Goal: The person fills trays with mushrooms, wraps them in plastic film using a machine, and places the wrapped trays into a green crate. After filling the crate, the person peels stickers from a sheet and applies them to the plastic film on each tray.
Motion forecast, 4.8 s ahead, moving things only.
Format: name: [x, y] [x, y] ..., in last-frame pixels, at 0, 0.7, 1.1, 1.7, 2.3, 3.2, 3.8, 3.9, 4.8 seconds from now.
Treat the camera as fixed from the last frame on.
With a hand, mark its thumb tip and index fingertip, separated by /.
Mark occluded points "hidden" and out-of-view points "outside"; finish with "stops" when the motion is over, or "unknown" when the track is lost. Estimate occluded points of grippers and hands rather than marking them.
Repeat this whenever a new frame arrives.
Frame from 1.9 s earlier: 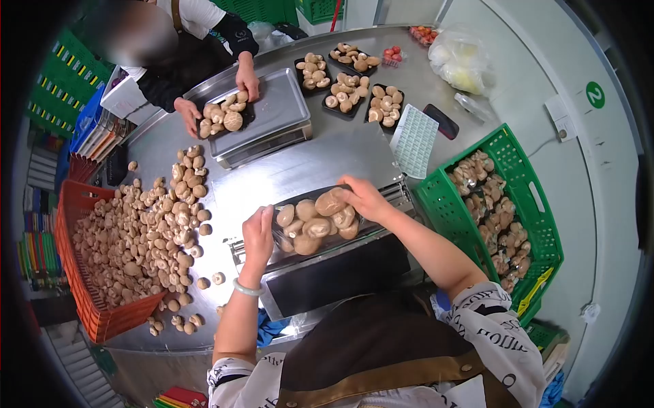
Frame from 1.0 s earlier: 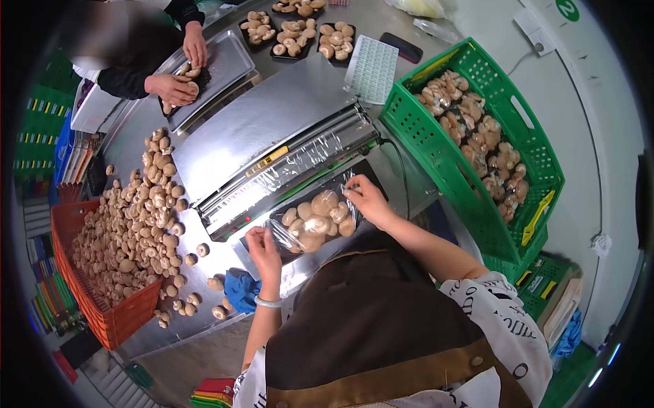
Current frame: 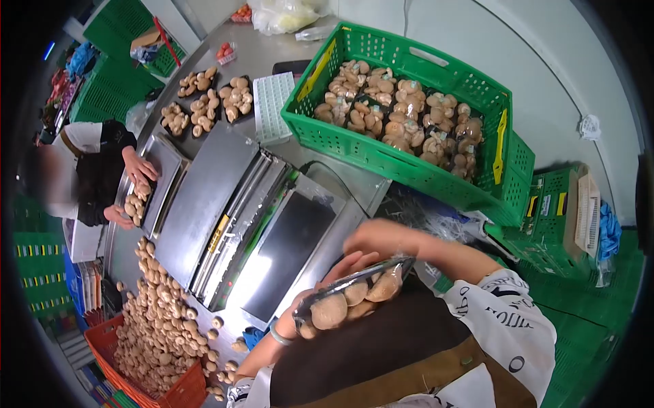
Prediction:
black tray of mushrooms: [353, 296] [358, 73] [348, 70] stops
black tray of mushrooms: [138, 202] [138, 202] [138, 202] [199, 218] [197, 218] [200, 223] [193, 258] [218, 272] [305, 259]
clear plastic wrapping film: [240, 226] [240, 226] [240, 226] [240, 226] [242, 239] [220, 226] [210, 244] [222, 247] [246, 232]
left hand: [326, 282]/[354, 255] [274, 181]/[274, 178] [203, 216]/[197, 211] [176, 228]/[167, 220] [208, 284]/[207, 290] [170, 228]/[172, 229] [163, 279]/[178, 282] [185, 290]/[200, 294] [253, 281]/[249, 276]
right hand: [360, 264]/[354, 258] [370, 64]/[381, 68] [363, 54]/[369, 43] [190, 215]/[179, 196] [251, 197]/[261, 186] [191, 186]/[197, 184] [189, 207]/[202, 208] [206, 218]/[218, 220] [351, 209]/[354, 205]

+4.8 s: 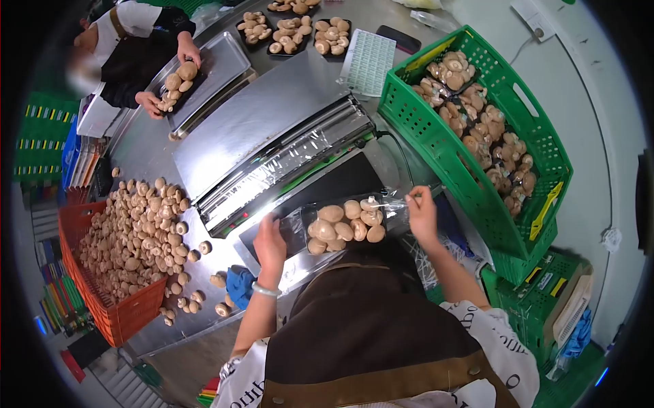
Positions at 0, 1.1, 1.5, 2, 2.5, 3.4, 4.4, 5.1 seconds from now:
black tray of mushrooms: [343, 224] [463, 136] [478, 94] hidden hidden [480, 96] stops
black tray of mushrooms: [178, 87] [178, 87] [178, 87] [178, 87] [195, 105] [232, 131] [248, 132] [243, 163]
clear plastic wrapping film: [289, 166] [289, 166] [289, 166] [289, 166] [289, 166] [289, 166] [265, 145] [264, 177]
left hand: [275, 224]/[273, 217] [411, 194]/[414, 187] [378, 141]/[381, 139] [211, 125]/[226, 124] [148, 120]/[140, 116] [182, 179]/[184, 179] [207, 129]/[209, 130] [188, 172]/[199, 181]
right hand: [407, 196]/[412, 194] [478, 139]/[486, 109] [492, 91]/[503, 103] [470, 51]/[469, 49] [191, 65]/[191, 54] [286, 79]/[290, 71] [255, 89]/[260, 86] [257, 108]/[266, 120]

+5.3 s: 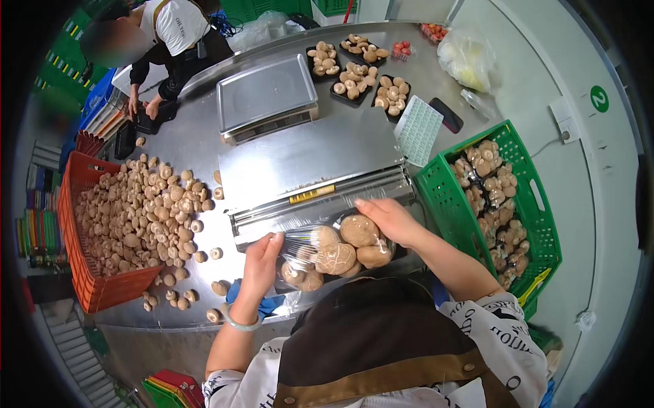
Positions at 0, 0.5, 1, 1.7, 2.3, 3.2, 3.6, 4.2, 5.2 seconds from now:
black tray of mushrooms: [333, 251] [340, 260] [369, 265] [434, 321] [515, 223] hidden hidden hidden [511, 211]
black tray of mushrooms: hidden hidden [244, 90] [244, 90] [244, 90] [244, 90] [244, 90] [246, 93] [309, 158]
left hand: [277, 234]/[284, 247] [293, 259]/[288, 257] [324, 244]/[332, 230] [441, 322]/[449, 310] [455, 250]/[457, 246] [329, 175]/[335, 177] [207, 127]/[212, 129] [222, 96]/[221, 100] [315, 180]/[305, 137]
right hand: [358, 202]/[360, 219] [373, 236]/[378, 232] [416, 255]/[419, 257] [455, 294]/[448, 284] [527, 234]/[519, 231] [515, 188]/[525, 183] [333, 107]/[332, 99] [249, 83]/[264, 69] [326, 169]/[320, 152]

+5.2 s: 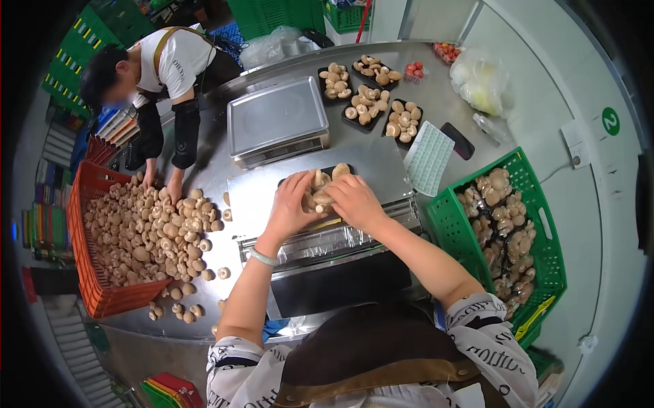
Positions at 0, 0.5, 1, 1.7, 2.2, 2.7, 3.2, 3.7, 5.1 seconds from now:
black tray of mushrooms: [318, 191] [323, 191] [319, 193] [319, 193] [319, 193] [319, 193] [317, 197] [324, 219] [377, 293]
clear plastic wrapping film: [327, 243] [327, 243] [328, 242] [313, 236] [313, 239] [317, 220] [319, 208] [326, 235] [332, 240]
left hand: [323, 215]/[314, 172] [311, 211]/[300, 175] [278, 247]/[272, 252] [242, 205]/[245, 219] [240, 220]/[244, 230] [219, 209]/[228, 211] [289, 176]/[286, 179] [282, 207]/[284, 216] [330, 272]/[334, 263]
right hand: [334, 204]/[328, 188] [338, 204]/[342, 196] [377, 224]/[386, 226] [352, 237]/[371, 229] [373, 238]/[376, 241] [405, 175]/[390, 183] [329, 161]/[337, 164] [354, 187]/[352, 193] [428, 287]/[432, 287]

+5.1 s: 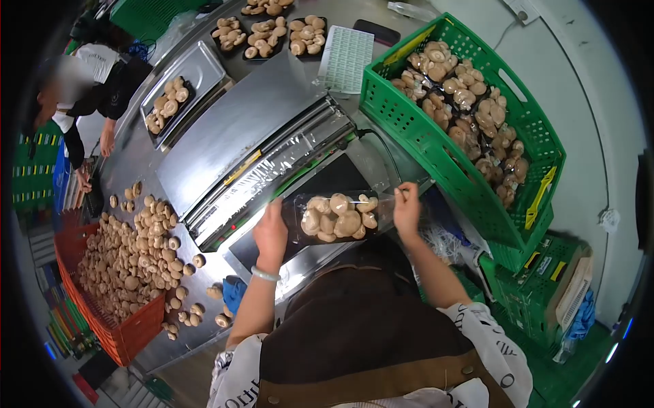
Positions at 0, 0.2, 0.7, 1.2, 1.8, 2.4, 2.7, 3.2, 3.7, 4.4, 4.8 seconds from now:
black tray of mushrooms: [338, 216] [342, 218] [403, 286] [529, 152] [514, 138] stops
black tray of mushrooms: [168, 106] [168, 106] [168, 106] [168, 106] [168, 106] [168, 106] [168, 106] [172, 99] [230, 136] stops
clear plastic wrapping film: [271, 171] [271, 171] [271, 171] [271, 171] [271, 171] [271, 171] [271, 171] [271, 171] [271, 171] [245, 170] [235, 132]
left hand: [277, 212]/[277, 201] [295, 200]/[301, 182] [410, 274]/[412, 264] [447, 171]/[450, 162] [428, 162]/[431, 158] [145, 136]/[154, 132] [133, 129]/[144, 133] [142, 112]/[149, 113] [191, 163]/[194, 159] [172, 209]/[177, 221] [182, 132]/[187, 133]
right hand: [397, 190]/[401, 189] [384, 199]/[370, 199] [413, 237]/[407, 228] [548, 146]/[546, 144] [514, 133]/[527, 129] [376, 65]/[372, 48] [195, 87]/[200, 73] [183, 90]/[187, 63] [258, 127]/[256, 94] [308, 105]/[313, 115] [237, 77]/[242, 75]

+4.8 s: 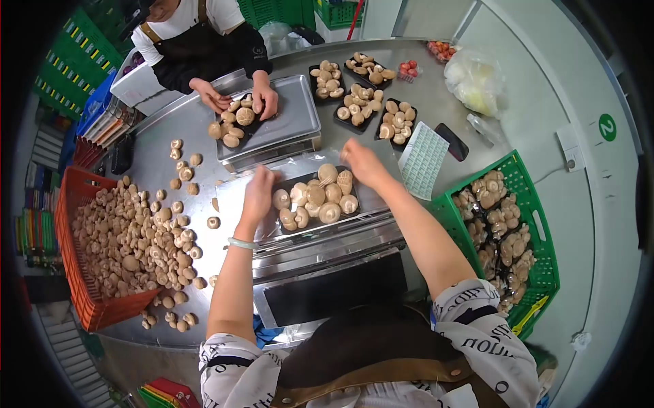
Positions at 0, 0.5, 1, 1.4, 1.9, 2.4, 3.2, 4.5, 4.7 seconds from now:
black tray of mushrooms: [316, 198] [322, 229] [343, 293] [345, 289] [346, 289] [377, 296] [450, 361] [530, 279] [527, 280]
clear plastic wrapping film: [315, 194] [324, 238] [334, 256] [332, 244] [332, 244] [332, 244] [332, 244] hidden hidden
left hand: [271, 173]/[274, 176] [278, 214]/[280, 218] [292, 279]/[300, 292] [299, 289]/[291, 285] [296, 292]/[291, 290] [350, 276]/[359, 265] [456, 359]/[467, 352] [508, 275]/[528, 276] [508, 274]/[529, 276]
right hand: [343, 149]/[345, 148] [348, 198]/[347, 198] [379, 257]/[374, 262] [386, 266]/[386, 267] [388, 271]/[390, 266] [417, 290]/[418, 287] [467, 375]/[477, 346] [533, 275]/[543, 276] [532, 276]/[542, 276]

